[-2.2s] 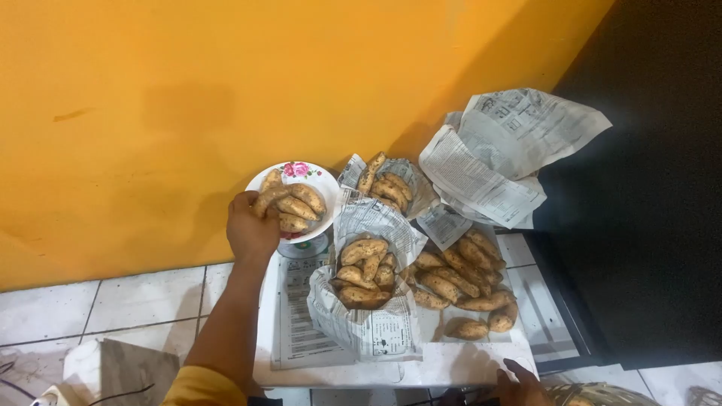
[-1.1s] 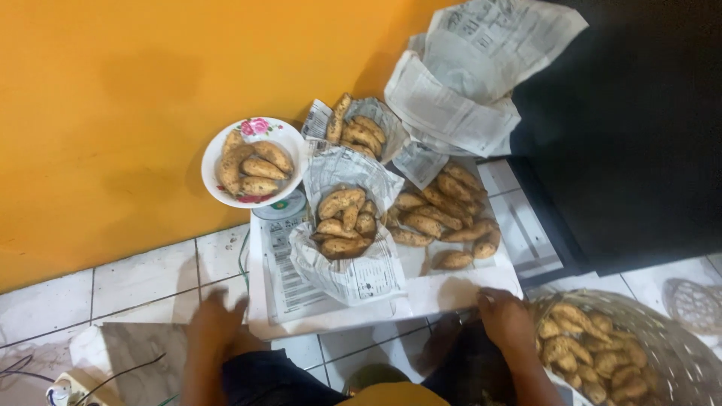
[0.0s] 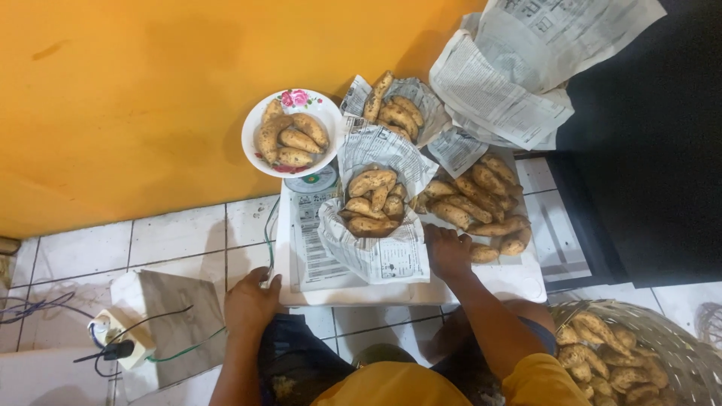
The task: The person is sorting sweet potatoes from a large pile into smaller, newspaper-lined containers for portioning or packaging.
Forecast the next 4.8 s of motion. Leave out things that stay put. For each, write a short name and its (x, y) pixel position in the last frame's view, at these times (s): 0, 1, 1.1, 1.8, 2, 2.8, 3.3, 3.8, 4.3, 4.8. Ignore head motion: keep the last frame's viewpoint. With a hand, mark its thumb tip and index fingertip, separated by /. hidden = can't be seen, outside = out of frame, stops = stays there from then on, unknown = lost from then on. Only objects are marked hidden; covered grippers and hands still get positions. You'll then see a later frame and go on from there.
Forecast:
long pale sweet potato: (433, 256) (417, 327) (419, 336) (425, 331) (426, 320) (428, 329) (441, 344) (444, 352) (439, 345) (438, 339)
left hand: (278, 278)/(267, 271) (421, 340)/(411, 325) (431, 364)/(429, 341) (431, 347)/(423, 322) (419, 331)/(415, 313) (445, 352)/(444, 350) (453, 374)/(440, 373) (458, 386)/(445, 382) (453, 376)/(448, 362) (454, 374)/(447, 360)
right hand: (427, 242)/(431, 228) (426, 318)/(438, 321) (428, 324)/(445, 330) (430, 314)/(450, 330) (438, 294)/(439, 294) (414, 297)/(422, 305) (445, 301)/(451, 329) (459, 314)/(452, 336) (435, 303)/(419, 298) (430, 293)/(425, 291)

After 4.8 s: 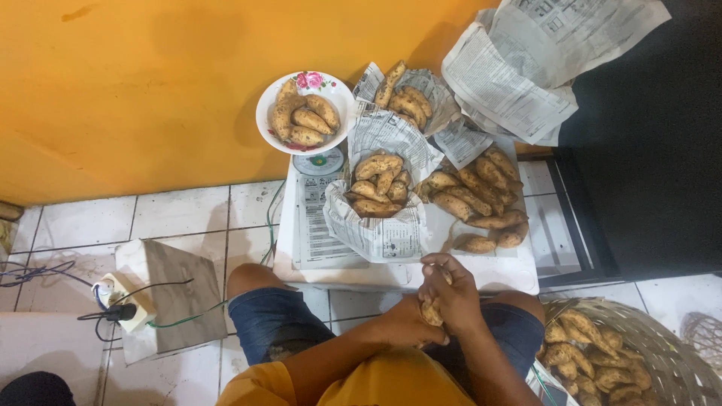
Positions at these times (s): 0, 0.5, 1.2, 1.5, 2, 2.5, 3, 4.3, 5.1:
long pale sweet potato: (432, 310) (426, 298) (431, 309) (424, 291) (420, 293) (402, 270) (409, 284) (412, 270) (396, 201)
left hand: (445, 343)/(440, 330) (440, 323)/(437, 324) (445, 343)/(437, 335) (430, 309)/(433, 309) (438, 316)/(435, 304) (404, 261)/(412, 259) (409, 265)/(408, 264) (415, 266)/(414, 263) (381, 258)/(367, 277)
right hand: (427, 267)/(422, 265) (427, 265)/(417, 262) (434, 267)/(419, 269) (429, 258)/(430, 253) (432, 262)/(408, 259) (407, 295)/(416, 260) (430, 279)/(404, 307) (415, 286)/(421, 263) (409, 201)/(404, 197)

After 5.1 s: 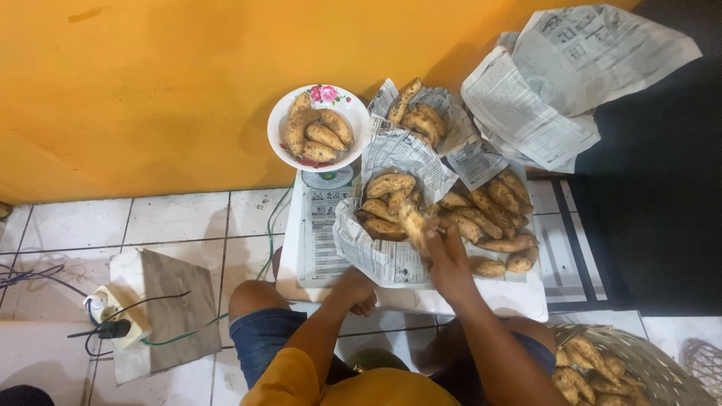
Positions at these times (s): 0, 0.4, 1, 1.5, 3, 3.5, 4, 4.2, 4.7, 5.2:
long pale sweet potato: (415, 228) (382, 140) (334, 99) (342, 107) stops
short stubby sweet potato: (486, 267) (486, 267) (486, 267) (486, 267) (442, 312) (446, 336) (458, 377) (446, 347) (427, 335) (415, 322)
left hand: (392, 281)/(377, 301) (381, 280)/(373, 294) (376, 275)/(369, 284) (373, 292)/(370, 294) (418, 336)/(415, 297) (447, 357)/(451, 349) outside/(450, 401) (458, 371)/(460, 365) (437, 311)/(437, 336) (405, 288)/(415, 302)
right hand: (431, 232)/(425, 226) (374, 149)/(390, 129) (336, 107)/(342, 88) (374, 176)/(378, 161) (453, 322)/(453, 307) (461, 314)/(447, 325) (460, 336)/(461, 366) (454, 310)/(449, 346) (447, 328)/(445, 333) (413, 348)/(419, 311)

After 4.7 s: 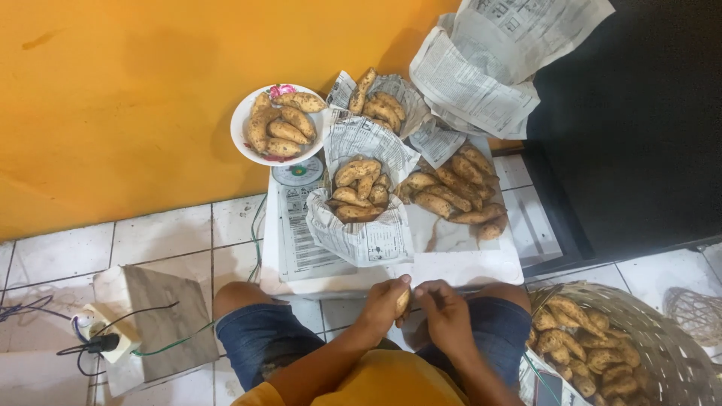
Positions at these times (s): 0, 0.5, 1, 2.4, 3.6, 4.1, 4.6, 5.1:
short stubby sweet potato: (402, 301) (391, 292) (413, 292) (401, 292) (417, 287) (397, 276) (406, 283) (409, 284)
left hand: (408, 277)/(411, 301) (379, 262)/(389, 273) (401, 272)/(430, 286) (402, 272)/(410, 265) (428, 290)/(430, 300) (396, 266)/(405, 268) (400, 267)/(404, 270) (401, 263)/(402, 275)
right hand: (418, 291)/(417, 296) (390, 316)/(392, 280) (414, 296)/(412, 277) (401, 301)/(401, 268) (428, 275)/(418, 270) (404, 291)/(401, 260) (406, 298)/(409, 269) (408, 299)/(412, 267)

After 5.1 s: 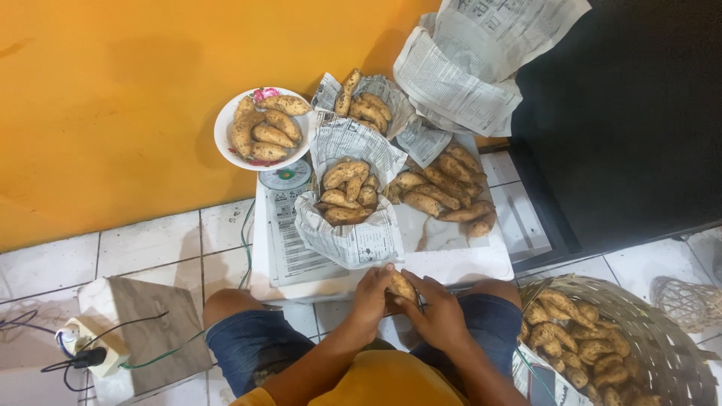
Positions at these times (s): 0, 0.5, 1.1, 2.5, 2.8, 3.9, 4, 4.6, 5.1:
short stubby sweet potato: (400, 286) (411, 294) (408, 305) (388, 281) (393, 285) (406, 304) (404, 296) (411, 300) (404, 292)
left hand: (392, 265)/(393, 277) (410, 280)/(422, 288) (413, 281)/(411, 318) (385, 271)/(390, 270) (386, 270)/(387, 272) (410, 280)/(414, 311) (405, 276)/(410, 302) (419, 289)/(422, 309) (395, 272)/(409, 303)
right hand: (400, 301)/(404, 268) (428, 279)/(411, 278) (419, 277)/(398, 282) (394, 298)/(390, 263) (397, 298)/(394, 268) (414, 269)/(397, 281) (401, 283)/(394, 271) (422, 264)/(408, 285) (402, 284)/(398, 272)

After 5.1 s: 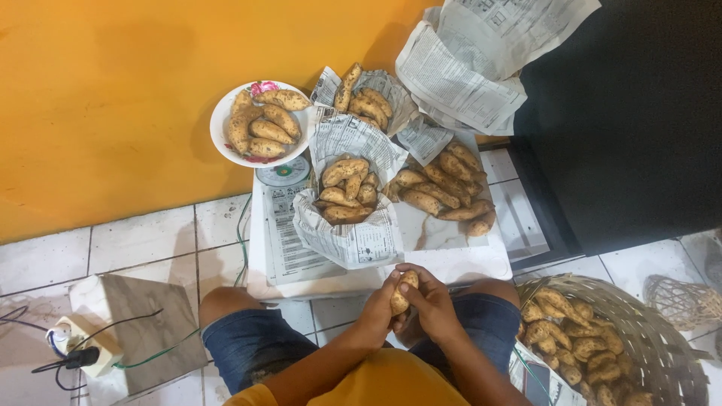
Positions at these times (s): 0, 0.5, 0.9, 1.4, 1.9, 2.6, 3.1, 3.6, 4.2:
left hand: (395, 272)/(408, 303) (398, 275)/(409, 298) (403, 277)/(418, 275) (391, 272)/(414, 290) (394, 276)/(421, 276) (402, 278)/(422, 278) (400, 276)/(408, 307) (395, 271)/(408, 300) (405, 284)/(419, 282)
right hand: (402, 285)/(398, 272) (407, 292)/(402, 266) (412, 279)/(411, 267) (409, 288)/(409, 266) (416, 276)/(408, 269) (412, 275)/(405, 270) (412, 277)/(404, 270) (401, 286)/(399, 264) (408, 275)/(403, 265)

